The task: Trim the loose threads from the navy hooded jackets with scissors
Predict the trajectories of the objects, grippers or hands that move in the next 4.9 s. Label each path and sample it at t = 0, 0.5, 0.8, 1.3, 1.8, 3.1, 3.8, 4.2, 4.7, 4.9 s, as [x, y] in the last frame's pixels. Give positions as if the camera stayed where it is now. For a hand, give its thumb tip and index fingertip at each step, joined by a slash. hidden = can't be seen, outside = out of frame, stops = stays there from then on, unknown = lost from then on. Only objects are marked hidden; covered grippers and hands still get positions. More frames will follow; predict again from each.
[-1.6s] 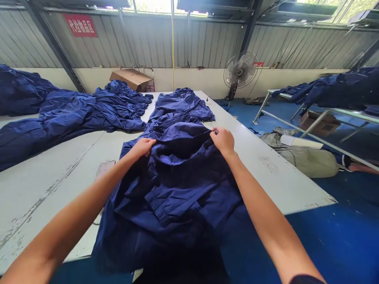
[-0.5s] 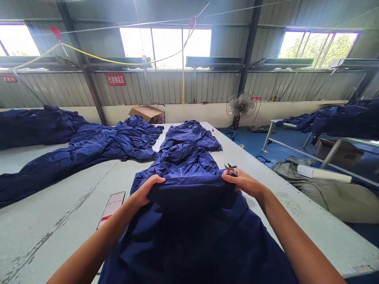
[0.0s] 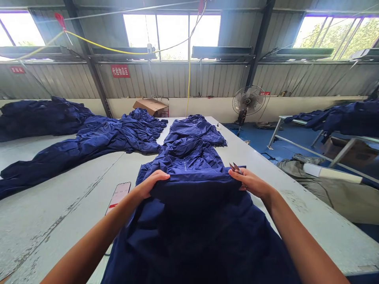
navy hooded jacket: [195, 224] [197, 230] [197, 231] [197, 232] [198, 235] [196, 233] [197, 239] stops
small thread snips: [237, 170] [237, 181] [238, 182] [239, 187] [239, 186] [235, 199] [220, 195] [219, 199] [222, 203] [217, 209]
left hand: [170, 176]/[167, 180] [170, 184]/[167, 187] [171, 187]/[162, 193] [172, 188]/[168, 194] [196, 194]/[196, 201] [195, 196]/[198, 189] [203, 216]/[207, 198] [203, 209]/[201, 213] [201, 202]/[204, 206] [198, 203]/[199, 205]
right hand: [227, 170]/[231, 178] [228, 181]/[234, 188] [229, 184]/[233, 191] [230, 198]/[232, 196] [227, 195]/[228, 193] [212, 195]/[209, 189] [205, 194]/[206, 204] [203, 197]/[206, 200] [213, 200]/[211, 193] [211, 208]/[206, 192]

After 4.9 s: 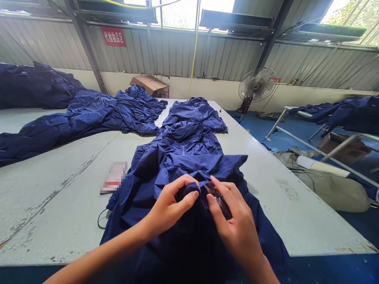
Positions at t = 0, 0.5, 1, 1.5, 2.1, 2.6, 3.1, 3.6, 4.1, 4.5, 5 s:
small thread snips: [218, 198] [212, 204] [215, 202] [225, 191] [250, 184] [213, 199] [221, 185] [223, 181] [209, 203] [234, 194] [289, 197]
left hand: [198, 190]/[199, 193] [194, 196]/[196, 196] [197, 197]/[200, 198] [196, 194]/[200, 196] [184, 183]/[187, 196] [189, 192]/[196, 199] [196, 194]/[193, 199] [194, 200]/[195, 198] [189, 201]/[193, 200] [186, 200]/[188, 203] [176, 193]/[176, 197]
right hand: [212, 197]/[207, 180] [207, 205]/[202, 187] [211, 202]/[207, 185] [220, 193]/[221, 178] [237, 189]/[240, 172] [196, 192]/[193, 196] [208, 179]/[204, 186] [208, 177]/[210, 187] [194, 202]/[209, 212] [215, 195]/[229, 207] [263, 190]/[271, 209]

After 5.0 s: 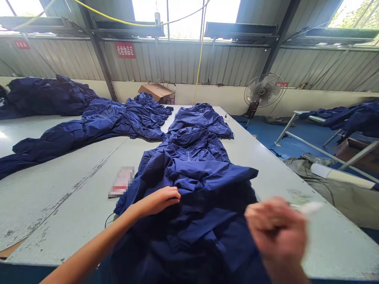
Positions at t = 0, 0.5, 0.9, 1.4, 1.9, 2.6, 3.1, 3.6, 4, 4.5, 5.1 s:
small thread snips: [299, 208] [217, 198] [199, 201] [206, 190] [197, 198] [192, 197] [208, 192] [226, 183] [214, 183] stops
left hand: [182, 200]/[182, 205] [182, 195]/[184, 196] [183, 193]/[185, 192] [188, 197]/[189, 190] [189, 205]/[194, 200] [188, 202]/[195, 187] [191, 202]/[189, 205] [184, 193]/[188, 192] [178, 184]/[182, 175] [199, 197]/[203, 192] [189, 188]/[190, 196]
right hand: [271, 199]/[281, 220] [199, 197]/[200, 201] [186, 196]/[188, 203] [196, 187]/[194, 191] [192, 196]/[192, 201] [192, 198]/[193, 206] [200, 185]/[208, 200] [211, 180]/[211, 191] [202, 180]/[195, 187] [203, 177]/[192, 179] [204, 175]/[192, 174]

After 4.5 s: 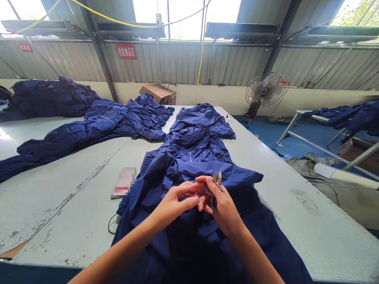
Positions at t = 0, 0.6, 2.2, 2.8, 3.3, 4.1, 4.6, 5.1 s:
small thread snips: [216, 187] [215, 186] [185, 179] [202, 179] [207, 181] [214, 169] [204, 192] [221, 175]
left hand: [202, 199]/[206, 193] [192, 189]/[193, 197] unknown
right hand: [206, 178]/[195, 180] [207, 175]/[195, 175] [173, 178]/[169, 184] [190, 178]/[184, 183] [196, 179]/[190, 183] [204, 168]/[211, 178] [195, 194]/[192, 189] [210, 177]/[210, 178]

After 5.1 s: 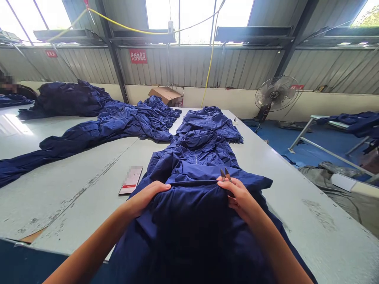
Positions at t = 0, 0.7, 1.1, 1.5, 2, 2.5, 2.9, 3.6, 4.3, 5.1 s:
navy hooded jacket: [200, 229] [200, 228] [200, 229] [200, 227] [198, 230] [198, 214] [198, 214] [204, 223] stops
small thread snips: [227, 180] [231, 182] [231, 182] [230, 183] [231, 199] [241, 174] [233, 169] [225, 194] [235, 186] [240, 187]
left hand: [169, 184]/[168, 191] [170, 188]/[163, 198] [169, 188]/[165, 198] [169, 184]/[163, 199] [166, 197]/[173, 189] [170, 171]/[158, 181] [171, 161]/[168, 161] [191, 173]/[187, 177] [196, 180]/[191, 183] [191, 174]/[188, 181]
right hand: [215, 181]/[215, 182] [217, 187]/[221, 188] [217, 183]/[219, 186] [216, 182]/[221, 189] [219, 204]/[223, 205] [226, 171]/[230, 179] [218, 170]/[223, 178] [215, 187]/[211, 186] [220, 186]/[225, 195] [222, 191]/[227, 193]

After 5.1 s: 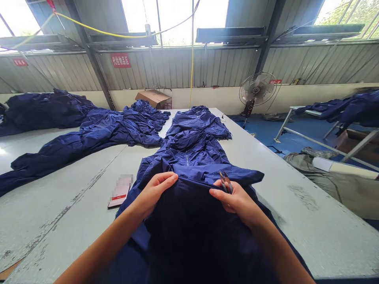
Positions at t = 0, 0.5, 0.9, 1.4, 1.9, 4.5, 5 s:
navy hooded jacket: [195, 226] [196, 225] [196, 226] [196, 227] [196, 225] [188, 211] [188, 189]
small thread snips: [226, 183] [233, 182] [239, 182] [232, 187] [235, 186] [238, 180] [210, 150]
left hand: [177, 176]/[176, 184] [176, 173]/[172, 187] [186, 180]/[184, 190] [179, 176]/[181, 180] [177, 179]/[180, 183] [148, 171]/[146, 173] [166, 135]/[164, 128]
right hand: [209, 189]/[215, 190] [214, 182]/[219, 188] [219, 181]/[218, 183] [216, 184]/[219, 193] [218, 184]/[215, 188] [223, 179]/[229, 186] [210, 149]/[203, 140]

